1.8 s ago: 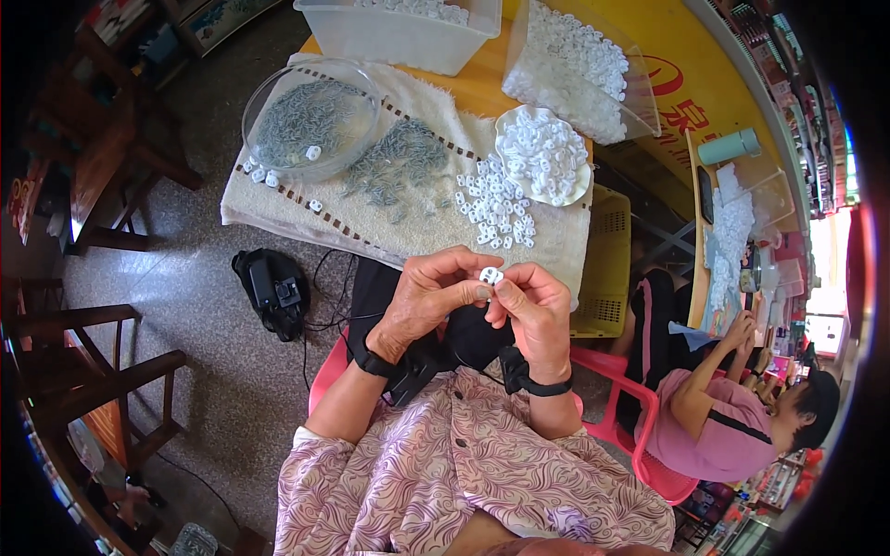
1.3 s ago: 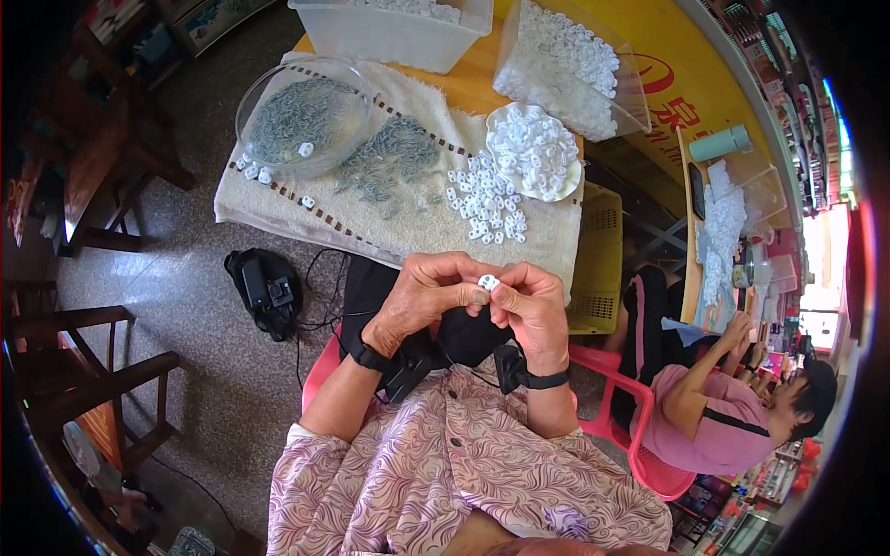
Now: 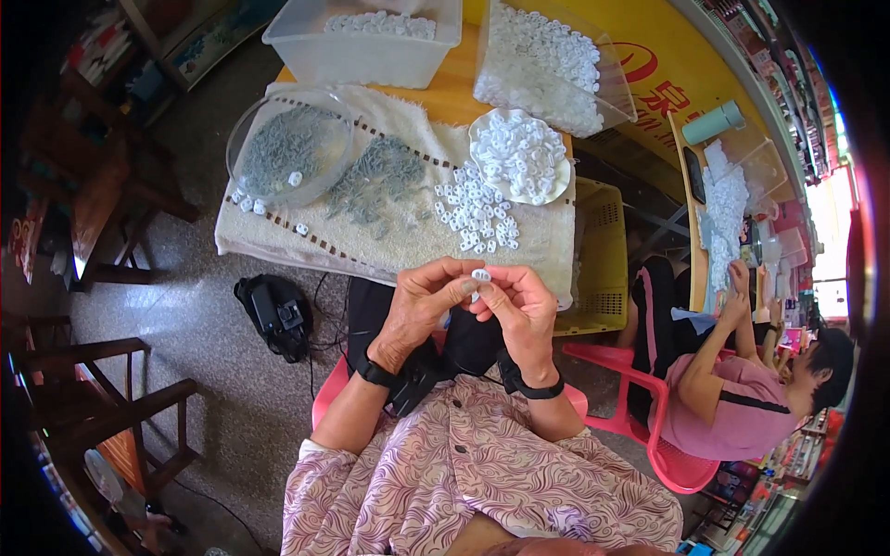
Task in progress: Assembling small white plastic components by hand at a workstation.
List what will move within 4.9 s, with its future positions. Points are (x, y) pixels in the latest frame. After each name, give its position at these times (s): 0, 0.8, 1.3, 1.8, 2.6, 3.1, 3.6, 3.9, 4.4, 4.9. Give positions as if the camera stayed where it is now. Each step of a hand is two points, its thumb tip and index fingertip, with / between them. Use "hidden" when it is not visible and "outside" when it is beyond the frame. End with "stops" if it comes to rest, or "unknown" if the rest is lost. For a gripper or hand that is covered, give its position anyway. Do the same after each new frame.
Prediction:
left hand: (474, 285)/(481, 273) (470, 279)/(478, 266) (467, 279)/(474, 271) (474, 278)/(480, 265) (396, 17)/(397, 22) (443, 206)/(444, 207) (465, 245)/(457, 242) (462, 243)/(452, 241) (469, 259)/(463, 252) (453, 264)/(456, 267)
right hand: (486, 286)/(487, 274) (483, 287)/(485, 279) (483, 292)/(488, 289) (495, 292)/(500, 288) (487, 300)/(487, 296) (494, 292)/(493, 287) (485, 291)/(484, 287) (485, 290)/(484, 285) (485, 278)/(482, 270) (467, 270)/(463, 261)

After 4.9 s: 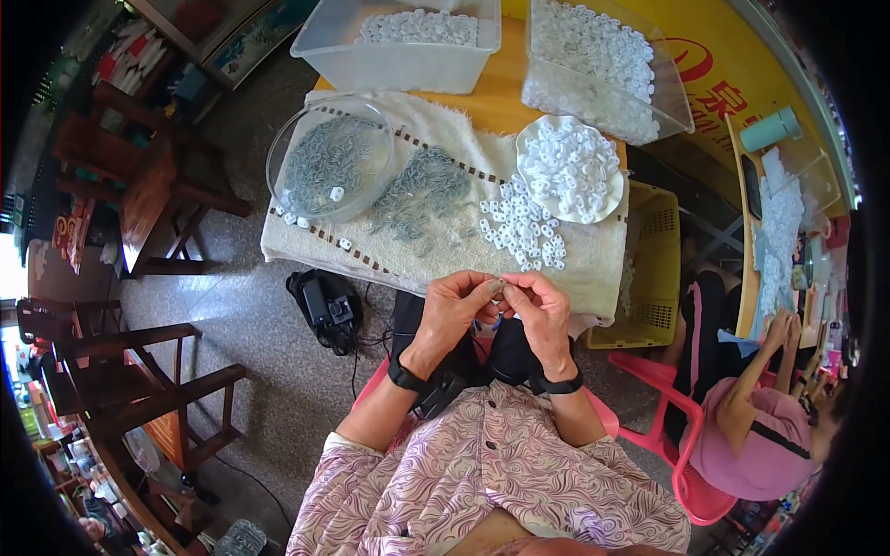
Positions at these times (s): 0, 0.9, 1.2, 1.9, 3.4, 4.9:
left hand: (493, 282)/(498, 284) (441, 263)/(438, 249) (421, 258)/(419, 246) (425, 246)/(428, 236) (489, 272)/(498, 265) (488, 272)/(494, 260)

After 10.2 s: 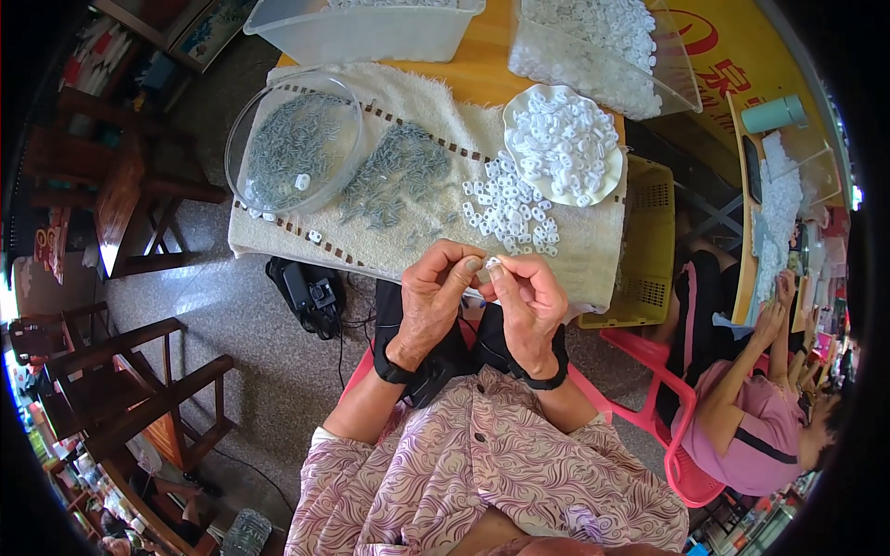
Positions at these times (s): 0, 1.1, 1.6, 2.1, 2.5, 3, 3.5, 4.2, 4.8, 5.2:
left hand: (475, 261)/(481, 260) (470, 263)/(475, 252) (474, 267)/(478, 254) (476, 269)/(482, 258) (475, 267)/(479, 252) (478, 267)/(482, 262) (474, 261)/(480, 267) (479, 266)/(483, 274) (488, 270)/(484, 283) (482, 267)/(498, 264)
right hand: (497, 273)/(499, 263) (500, 270)/(497, 262) (500, 272)/(496, 261) (497, 274)/(497, 265) (492, 279)/(496, 268) (499, 275)/(495, 264) (497, 275)/(494, 266) (499, 281)/(498, 270) (502, 284)/(504, 278) (515, 279)/(511, 268)

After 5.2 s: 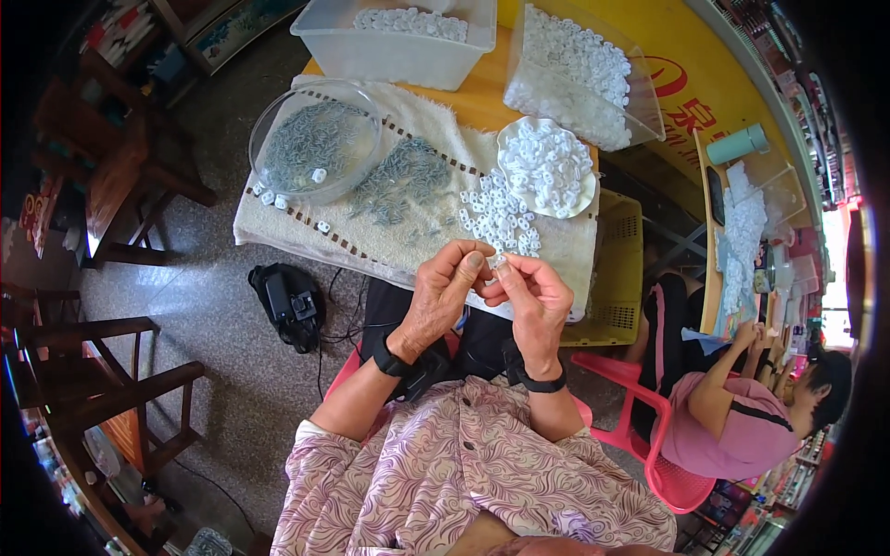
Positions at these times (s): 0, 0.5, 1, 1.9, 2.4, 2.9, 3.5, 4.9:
small white plastic insert: (499, 260) (496, 268) (497, 268) (511, 279) (516, 279) (526, 282) (538, 268) (533, 264)
left hand: (479, 256)/(491, 257) (485, 262)/(484, 266) (487, 263)/(485, 267) (503, 275)/(501, 278) (501, 272)/(505, 279) (495, 274)/(499, 279) (488, 250)/(493, 243) (497, 239)/(499, 225)
right hand: (506, 269)/(502, 260) (502, 276)/(501, 267) (501, 277)/(501, 269) (515, 287)/(514, 279) (520, 288)/(518, 279) (530, 287)/(528, 281) (540, 274)/(538, 268) (536, 271)/(534, 263)

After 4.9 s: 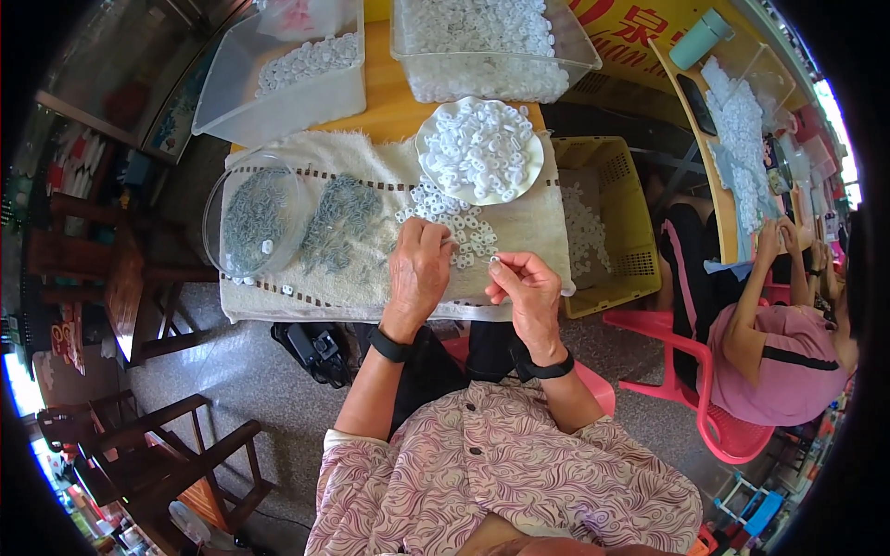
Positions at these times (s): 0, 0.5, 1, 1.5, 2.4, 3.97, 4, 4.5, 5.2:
small white plastic insert: (494, 260) (485, 270) (459, 286) (449, 289) stops
white plastic two-hole housing: hidden (445, 273) (435, 285) (434, 290) stops
left hand: (450, 245)/(445, 232) (445, 285)/(442, 257) (434, 297)/(436, 271) (436, 302)/(433, 278) (444, 305)/(438, 281) stops
right hand: (497, 267)/(496, 258) (489, 278)/(489, 268) (462, 295)/(463, 284) (453, 299)/(453, 286) stops

